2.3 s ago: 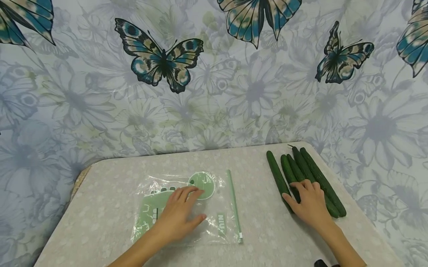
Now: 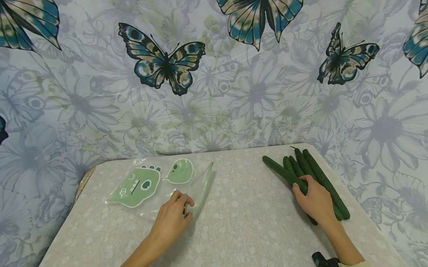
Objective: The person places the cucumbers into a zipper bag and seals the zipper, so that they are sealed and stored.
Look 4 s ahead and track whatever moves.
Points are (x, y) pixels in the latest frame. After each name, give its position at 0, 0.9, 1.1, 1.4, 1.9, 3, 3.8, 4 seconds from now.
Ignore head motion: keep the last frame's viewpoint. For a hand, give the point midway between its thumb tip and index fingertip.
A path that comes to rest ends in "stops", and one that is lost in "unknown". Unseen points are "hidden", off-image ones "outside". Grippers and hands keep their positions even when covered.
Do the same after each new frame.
clear zipper bag with green cartoon print: (163, 189) (164, 191) (164, 191) (164, 191) (166, 191) (172, 191) stops
dark green cucumber: (286, 174) (267, 188) (260, 191) (251, 194) (239, 197) (207, 197) stops
left hand: (187, 210) (190, 210) (190, 211) (190, 212) (192, 213) (202, 212) stops
right hand: (291, 181) (277, 193) (270, 196) (262, 198) (249, 201) (215, 200) (225, 202) (226, 201)

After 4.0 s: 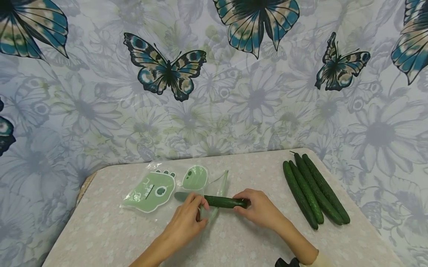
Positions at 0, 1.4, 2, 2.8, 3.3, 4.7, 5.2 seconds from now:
clear zipper bag with green cartoon print: (175, 194) (185, 189) (182, 188) (181, 188) (180, 186) (184, 191) (182, 191)
dark green cucumber: (211, 200) (209, 183) (209, 185) (207, 186) (200, 181) (199, 179) (199, 174)
left hand: (202, 215) (210, 214) (203, 194) (202, 194) (205, 189) (215, 194) (213, 190)
right hand: (227, 205) (217, 183) (217, 188) (218, 188) (212, 181) (218, 184) (225, 183)

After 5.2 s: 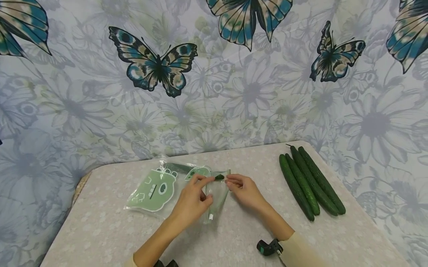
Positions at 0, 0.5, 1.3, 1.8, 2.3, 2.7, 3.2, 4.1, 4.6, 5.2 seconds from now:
dark green cucumber: (295, 188) (295, 188) (294, 186) (295, 182) (304, 177) (304, 174) (303, 175) (278, 185) (264, 185) (241, 182)
left hand: (208, 187) (205, 184) (202, 178) (197, 176) (195, 173) (195, 171) (198, 171) stops
right hand: (221, 179) (264, 179) (298, 203) (300, 199) (314, 185) (318, 183) (317, 182) (298, 189) (283, 188) (260, 184)

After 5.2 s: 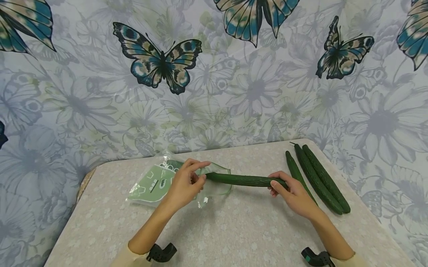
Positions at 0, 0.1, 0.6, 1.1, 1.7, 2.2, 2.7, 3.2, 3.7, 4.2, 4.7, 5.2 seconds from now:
dark green cucumber: (246, 180) (243, 180) (225, 178) (209, 177) (211, 182) (212, 184) (207, 177) (199, 176) (196, 179) stops
left hand: (203, 170) (204, 170) (204, 170) (205, 170) (204, 171) (206, 172) (208, 172) (208, 172) (207, 172) (206, 174) (200, 176) (195, 176)
right hand: (264, 182) (260, 181) (240, 179) (223, 176) (228, 185) (229, 189) (224, 177) (211, 174) (215, 183) (235, 183) (270, 189) (297, 194)

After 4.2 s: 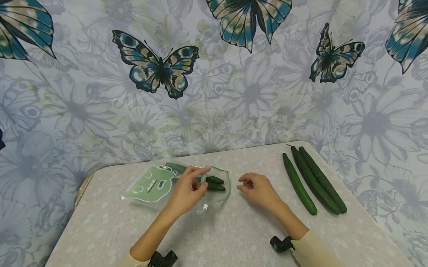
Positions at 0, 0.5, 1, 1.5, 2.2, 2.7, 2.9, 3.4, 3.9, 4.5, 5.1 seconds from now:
green cucumber: (298, 185) (298, 185) (298, 185) (297, 185) (302, 176) (305, 173) (300, 173) (281, 177) (272, 181) (255, 185) (238, 184)
left hand: (204, 176) (198, 178) (194, 178) (193, 178) (193, 179) (193, 179) (193, 178) (194, 178) stops
right hand: (233, 185) (267, 191) (294, 195) (303, 208) (315, 188) (318, 182) (315, 181) (301, 183) (297, 187) (282, 187) (262, 184)

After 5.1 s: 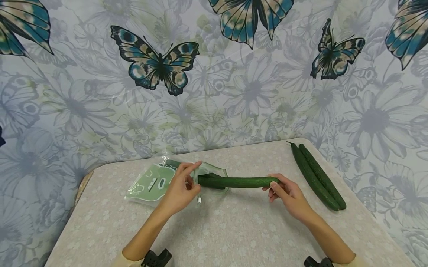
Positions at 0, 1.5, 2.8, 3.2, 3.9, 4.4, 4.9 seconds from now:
green cucumber: (239, 182) (200, 180) (192, 190) stops
right hand: (262, 181) (215, 179) (224, 187) (253, 191) (296, 192) (320, 196) (323, 201)

